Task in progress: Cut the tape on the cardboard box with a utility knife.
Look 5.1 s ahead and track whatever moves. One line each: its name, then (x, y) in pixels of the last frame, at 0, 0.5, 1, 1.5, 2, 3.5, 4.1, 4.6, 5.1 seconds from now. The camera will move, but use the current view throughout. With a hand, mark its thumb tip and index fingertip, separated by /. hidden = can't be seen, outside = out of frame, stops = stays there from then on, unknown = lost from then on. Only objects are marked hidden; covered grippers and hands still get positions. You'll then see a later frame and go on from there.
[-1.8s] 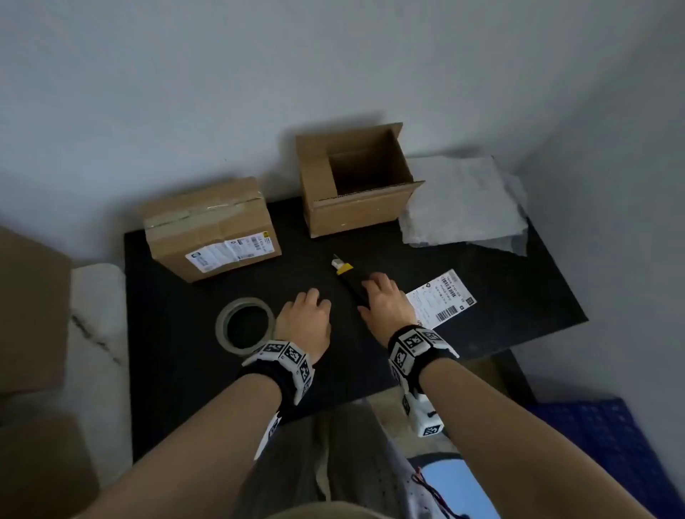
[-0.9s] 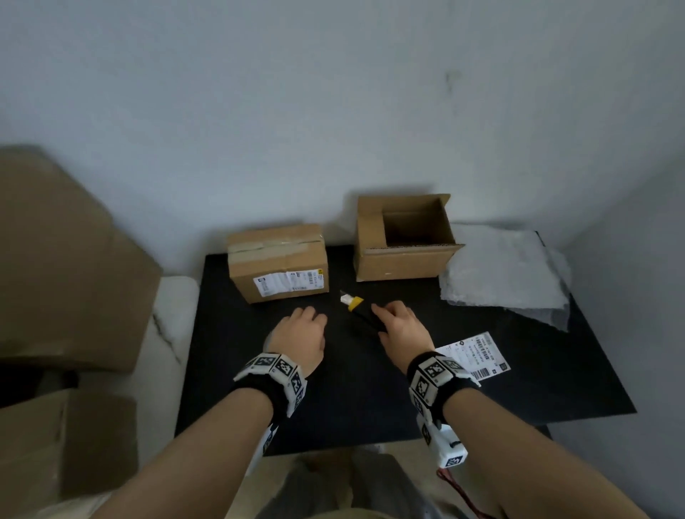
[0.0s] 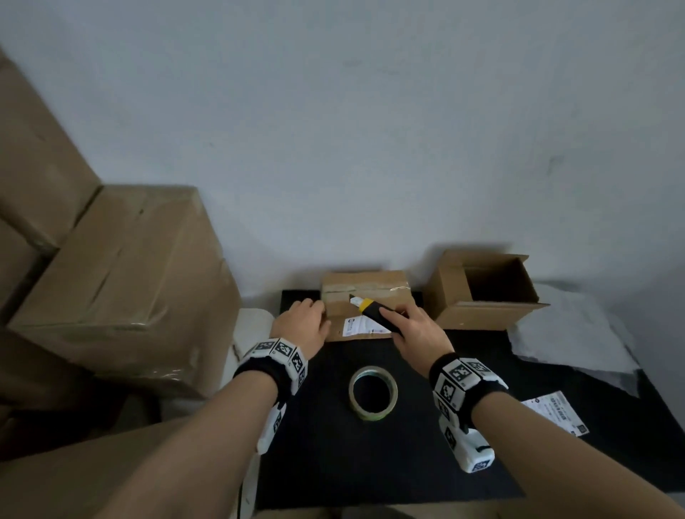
yellow and black utility knife: (380, 315) (362, 303) (358, 314) (356, 327) (365, 333) (431, 338) (436, 338) (428, 349) (433, 335)
left hand: (331, 315)/(325, 306) (341, 323)/(323, 271) (339, 333)/(323, 276) (339, 346)/(325, 289) (337, 352)/(326, 296) (340, 347)/(332, 288) (313, 344)/(298, 284) (337, 326)/(331, 287) (348, 328)/(340, 284)
right hand: (393, 330)/(381, 304) (380, 320)/(364, 299) (375, 331)/(360, 308) (369, 348)/(355, 320) (376, 352)/(362, 324) (440, 359)/(428, 327) (443, 353)/(438, 329) (431, 349)/(427, 334) (437, 341)/(432, 316)

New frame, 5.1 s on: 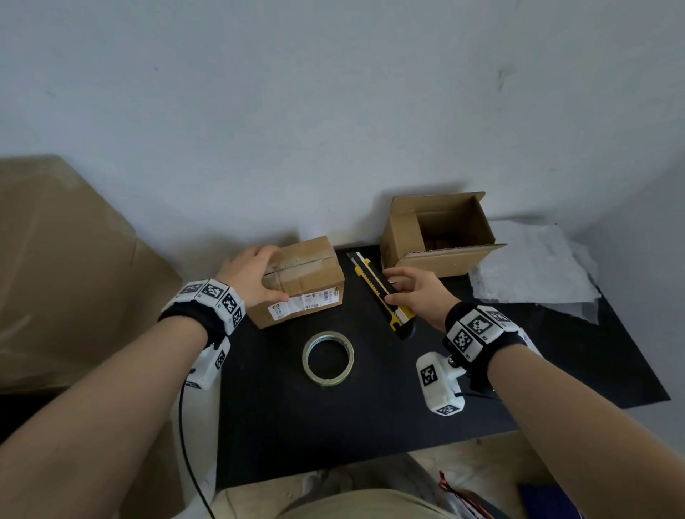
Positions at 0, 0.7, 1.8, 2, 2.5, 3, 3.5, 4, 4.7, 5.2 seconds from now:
yellow and black utility knife: (382, 294) (383, 293) (394, 299) (387, 297) (396, 316) (390, 315) (381, 318) (380, 311) (376, 289) (364, 296)
left hand: (290, 298)/(279, 250) (291, 313)/(282, 256) (293, 312)/(283, 256) (293, 316)/(284, 259) (294, 316)/(283, 260) (285, 292)/(271, 267) (256, 299)/(318, 295) (249, 320)/(305, 276) (304, 301)/(287, 247) (296, 305)/(281, 252)
right hand: (386, 300)/(381, 274) (389, 293)/(375, 269) (402, 298)/(386, 273) (394, 296)/(378, 270) (402, 313)/(385, 287) (397, 318)/(387, 288) (389, 320)/(382, 290) (387, 314)/(380, 286) (382, 294)/(377, 267) (372, 299)/(360, 277)

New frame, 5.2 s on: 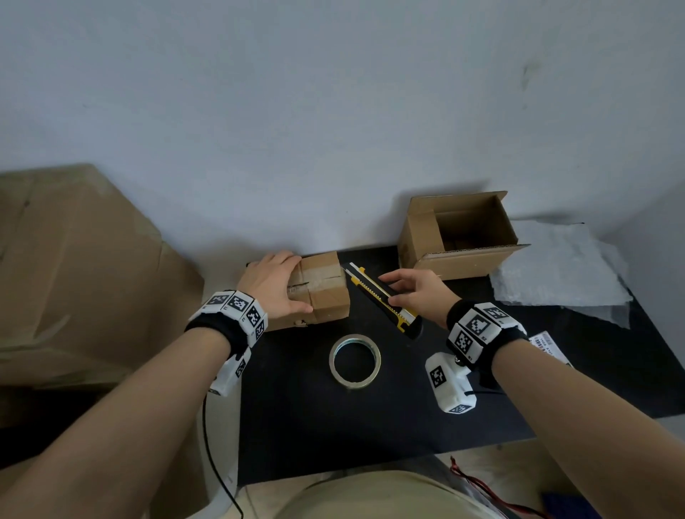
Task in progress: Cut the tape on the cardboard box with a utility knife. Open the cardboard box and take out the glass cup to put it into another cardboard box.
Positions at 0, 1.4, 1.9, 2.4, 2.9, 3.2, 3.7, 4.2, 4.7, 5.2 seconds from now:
yellow and black utility knife: (384, 299) (400, 339) (386, 354) (379, 365) stops
left hand: (315, 307)/(301, 254) (329, 300)/(315, 259) (309, 306)/(313, 282) (281, 324)/(289, 302) (281, 326)/(287, 297) (275, 323)/(289, 294) (272, 318)/(291, 288) (275, 311)/(287, 292) (275, 311)/(268, 297) (281, 320)/(291, 297)
right hand: (392, 302)/(379, 279) (405, 345)/(400, 322) (393, 357)/(388, 335) (344, 305)/(338, 279) (339, 305)/(324, 282) (338, 277)/(333, 267) (326, 266)/(329, 250) (328, 239)/(345, 244) (339, 265)/(347, 277) (344, 313)/(331, 273)

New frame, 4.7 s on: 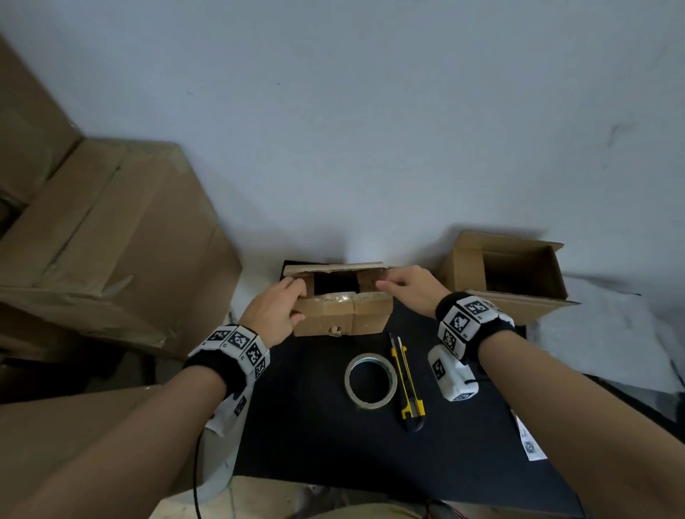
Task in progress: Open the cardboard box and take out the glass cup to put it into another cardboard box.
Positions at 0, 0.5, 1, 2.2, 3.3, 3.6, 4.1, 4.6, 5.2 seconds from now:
clear glass cup: hidden (326, 302) (326, 302) (326, 302) (315, 290) (328, 289) (374, 288) (485, 286) (545, 260)
left hand: (306, 313)/(302, 298) (309, 324)/(323, 303) (313, 326)/(298, 308) (313, 326)/(289, 269) (313, 323)/(284, 267) (323, 312)/(300, 257) (378, 312)/(356, 258) (505, 314)/(482, 251) (549, 278)/(518, 215)
right hand: (377, 283)/(382, 296) (371, 331)/(366, 288) (371, 333)/(362, 290) (341, 316)/(341, 300) (304, 278)/(336, 282) (319, 258)/(346, 283) (397, 262)/(393, 273) (504, 303)/(518, 260) (573, 270)/(574, 228)

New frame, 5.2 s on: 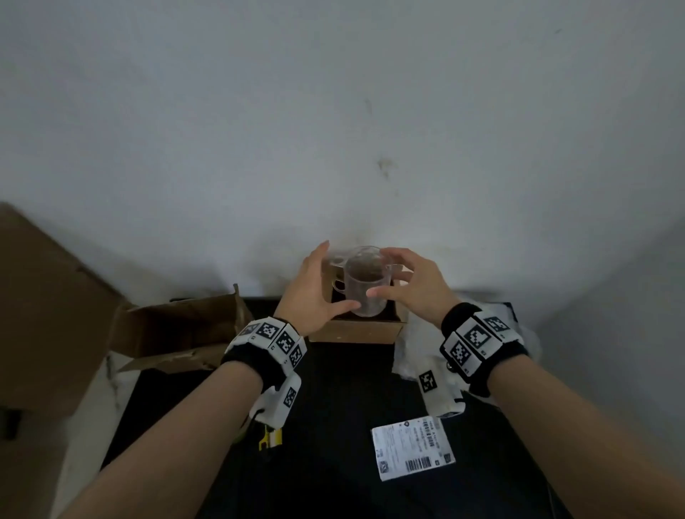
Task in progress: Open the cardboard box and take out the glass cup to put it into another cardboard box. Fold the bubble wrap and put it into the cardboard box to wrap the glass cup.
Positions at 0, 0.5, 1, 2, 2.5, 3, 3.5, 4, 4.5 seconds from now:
clear glass cup: (366, 282) (365, 287) (362, 301) (351, 310) (354, 312) stops
bubble wrap sheet: (455, 340) (455, 340) (455, 340) (455, 340) (455, 340) (455, 340) (458, 339) (474, 332) (464, 275)
left hand: (358, 300)/(331, 244) (338, 309)/(342, 303) (341, 320)/(321, 297) (340, 309)/(330, 290) (419, 297)/(422, 282) (460, 356)/(460, 339) (459, 387)/(456, 364) (464, 339)/(464, 329) (452, 268)/(452, 263)
right hand: (367, 292)/(379, 251) (361, 305)/(371, 262) (357, 315)/(364, 277) (357, 303)/(362, 292) (444, 302)/(448, 290) (483, 364)/(484, 340) (478, 381)/(472, 360) (495, 340)/(496, 319) (494, 286)/(515, 250)

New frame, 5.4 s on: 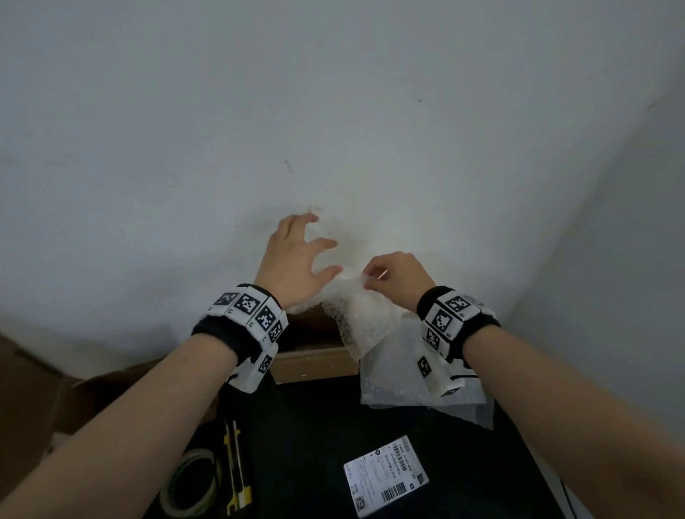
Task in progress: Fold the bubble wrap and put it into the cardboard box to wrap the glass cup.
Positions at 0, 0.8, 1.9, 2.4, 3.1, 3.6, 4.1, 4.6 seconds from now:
bubble wrap sheet: (355, 308) (312, 304) (315, 315) (320, 323) (296, 351) (285, 350) stops
left hand: (338, 263)/(334, 244) (319, 265)/(303, 268) (271, 309)/(274, 311) (276, 349)/(273, 338) (288, 386)/(257, 347) (285, 388)/(256, 350) (285, 382)/(258, 344) (283, 380)/(263, 339)
right hand: (364, 281)/(364, 279) (335, 281)/(314, 275) (327, 309)/(336, 296) (328, 318)/(330, 310) (303, 346)/(308, 329) (280, 357)/(281, 348) (280, 366)/(274, 362) (281, 366)/(279, 368)

